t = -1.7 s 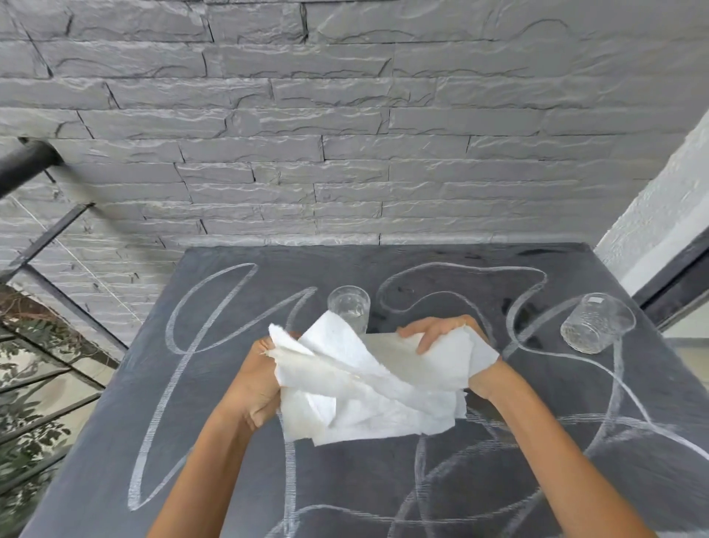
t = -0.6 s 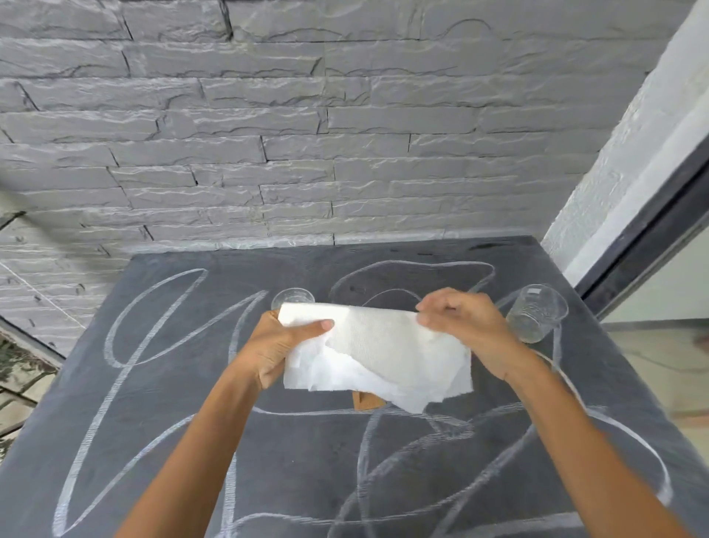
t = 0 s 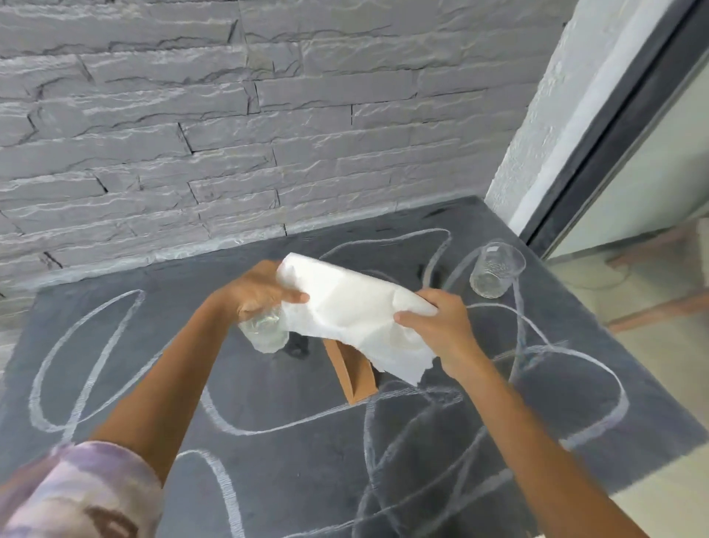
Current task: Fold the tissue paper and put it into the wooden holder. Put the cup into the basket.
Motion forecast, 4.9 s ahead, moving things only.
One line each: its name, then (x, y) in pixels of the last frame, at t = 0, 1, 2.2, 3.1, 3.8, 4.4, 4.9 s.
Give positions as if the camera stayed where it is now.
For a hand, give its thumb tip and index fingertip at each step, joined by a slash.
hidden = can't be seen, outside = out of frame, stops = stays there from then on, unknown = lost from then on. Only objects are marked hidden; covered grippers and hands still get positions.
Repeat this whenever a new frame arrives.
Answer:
white tissue paper: (354, 314) (344, 346) (355, 354) (302, 416) outside outside outside
wooden napkin holder: (352, 371) hidden (339, 360) (298, 498) outside outside hidden
left hand: (310, 303)/(312, 285) (319, 290)/(319, 289) (311, 314)/(312, 302) (278, 497)/(287, 455) outside outside outside
right hand: (394, 313)/(402, 307) (362, 376)/(357, 365) (360, 383)/(384, 367) (293, 508)/(324, 478) outside outside outside

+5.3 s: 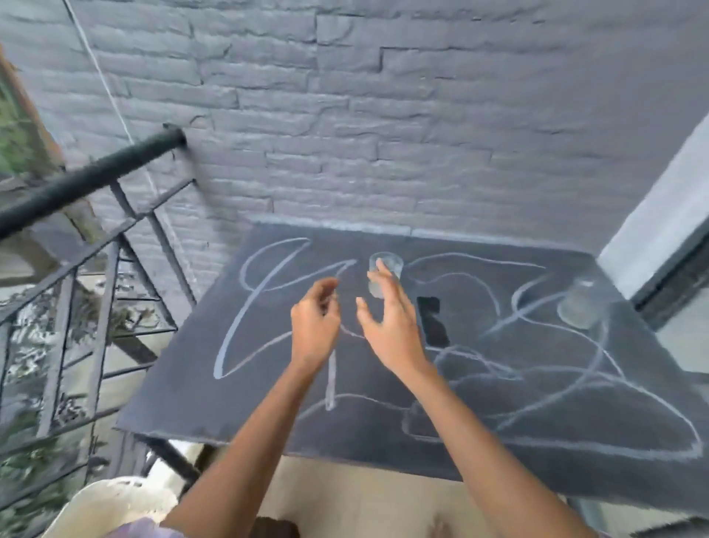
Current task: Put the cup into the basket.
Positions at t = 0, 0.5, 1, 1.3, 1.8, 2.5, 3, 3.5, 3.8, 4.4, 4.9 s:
clear glass cup: (385, 272) (385, 272) (381, 271) (405, 269) (489, 282) (431, 281) (226, 444) outside outside outside outside
clear glass cup: (583, 303) (583, 303) (583, 303) (583, 303) (587, 301) (483, 279) (300, 379) outside outside outside outside
left hand: (331, 297)/(337, 280) (405, 282)/(372, 264) (404, 276)/(366, 263) (427, 273)/(392, 260) (510, 291)/(477, 269) (456, 290)/(419, 269) (273, 439)/(195, 443) outside outside outside outside
right hand: (360, 299)/(367, 275) (443, 277)/(448, 261) (455, 277)/(457, 264) (523, 279)/(539, 267) (564, 296)/(618, 299) (469, 290)/(489, 270) (283, 423)/(306, 358) outside outside outside outside

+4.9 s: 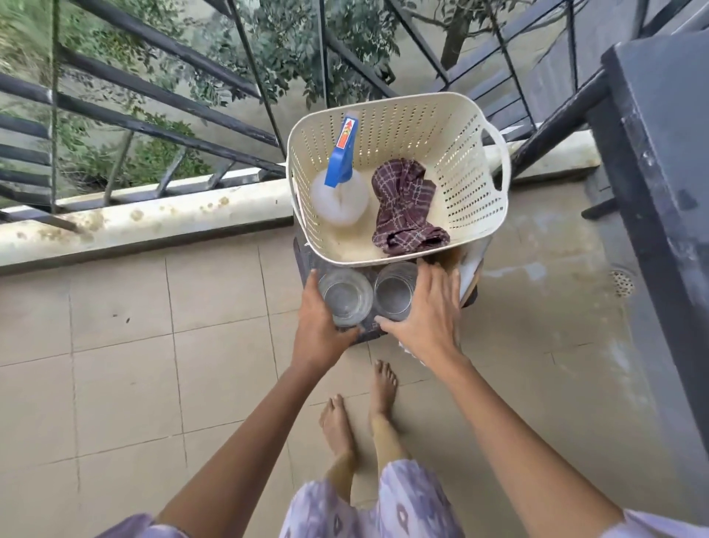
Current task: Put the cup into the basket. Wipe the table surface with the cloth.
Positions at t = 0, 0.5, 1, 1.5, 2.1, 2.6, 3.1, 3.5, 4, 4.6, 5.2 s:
spray bottle with blue nozzle: (339, 186) (339, 186) (337, 198) (343, 192) (451, 98) (630, 205) (631, 268) outside outside outside outside
maroon plaid cloth: (404, 207) (404, 207) (406, 202) (409, 209) (621, 161) outside outside outside outside outside outside
left hand: (366, 328)/(318, 271) (341, 229)/(304, 166) (361, 179)/(318, 148) (362, 159)/(344, 157) (540, 17)/outside outside outside outside outside outside outside
right hand: (376, 317)/(419, 260) (377, 210)/(404, 186) (380, 216)/(414, 184) (403, 203)/(416, 189) outside outside outside outside unknown

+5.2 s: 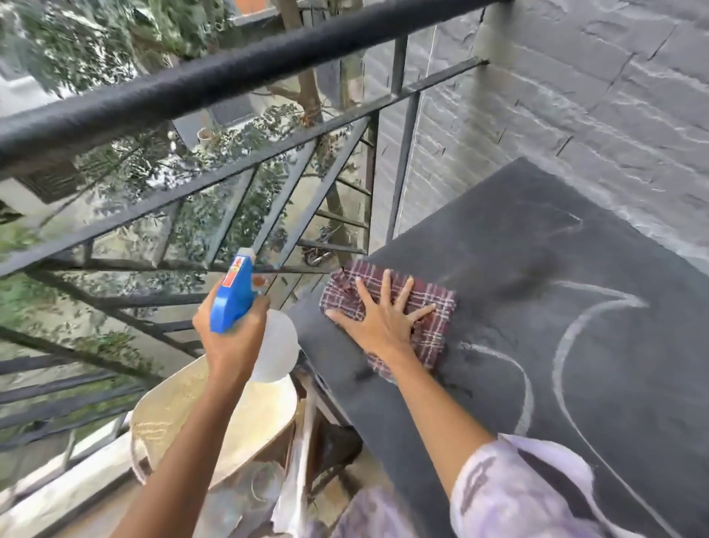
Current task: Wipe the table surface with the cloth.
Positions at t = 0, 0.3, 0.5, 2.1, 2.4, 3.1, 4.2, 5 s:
spray bottle with blue nozzle: (257, 327) (241, 334) (226, 331) hidden (348, 281) (368, 267) (435, 225) (474, 206)
maroon plaid cloth: (388, 316) (360, 357) (393, 311) (471, 314) (422, 261) (452, 276) (506, 225) (510, 235)
left hand: (259, 297)/(248, 304) (243, 302)/(244, 289) (226, 306)/(229, 291) unknown
right hand: (324, 313)/(353, 277) (308, 381)/(313, 337) (338, 299)/(352, 272) (427, 315)/(434, 288) (381, 256)/(391, 234) (413, 279)/(419, 253) (465, 210)/(476, 197) (478, 240)/(479, 219)

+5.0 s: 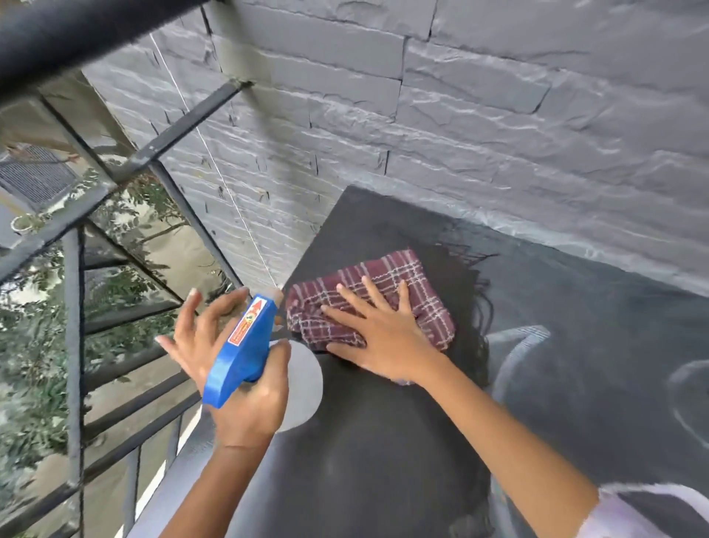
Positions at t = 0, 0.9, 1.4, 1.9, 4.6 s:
spray bottle with blue nozzle: (271, 372) (289, 332) (289, 334) (287, 332) outside
maroon plaid cloth: (371, 311) (366, 219) (484, 259) (375, 220) (383, 413)
left hand: (285, 336)/(270, 303) (295, 309)/(285, 281) (292, 307)/(286, 281) (293, 307)/(287, 273) outside
right hand: (332, 342)/(327, 300) (318, 219)/(335, 189) (433, 244)/(457, 217) (324, 218)/(348, 189) (301, 412)/(329, 357)

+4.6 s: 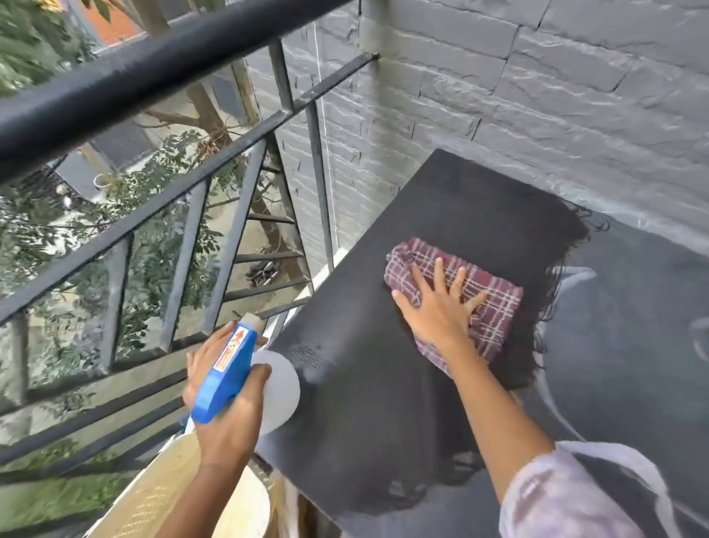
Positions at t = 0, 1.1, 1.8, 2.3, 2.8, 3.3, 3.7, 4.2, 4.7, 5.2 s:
spray bottle with blue nozzle: (253, 383) outside outside outside (600, 467) (601, 317) (551, 252) (551, 216) (549, 219) (557, 220)
maroon plaid cloth: (454, 302) (402, 537) outside outside outside outside (597, 340) (569, 238) (679, 285) (572, 236)
left hand: (267, 356)/(255, 344) outside outside (607, 530)/(565, 477) (676, 399)/(643, 380) (633, 281)/(625, 281) (568, 237)/(561, 223) (554, 199)/(568, 189) (551, 200)/(569, 188) (554, 196)/(574, 179)
right hand: (396, 288)/(415, 262) outside/(357, 496) outside outside outside (704, 386)/outside (558, 333)/(573, 297) (528, 219)/(553, 202) (631, 245)/(671, 242) (531, 222)/(556, 201)

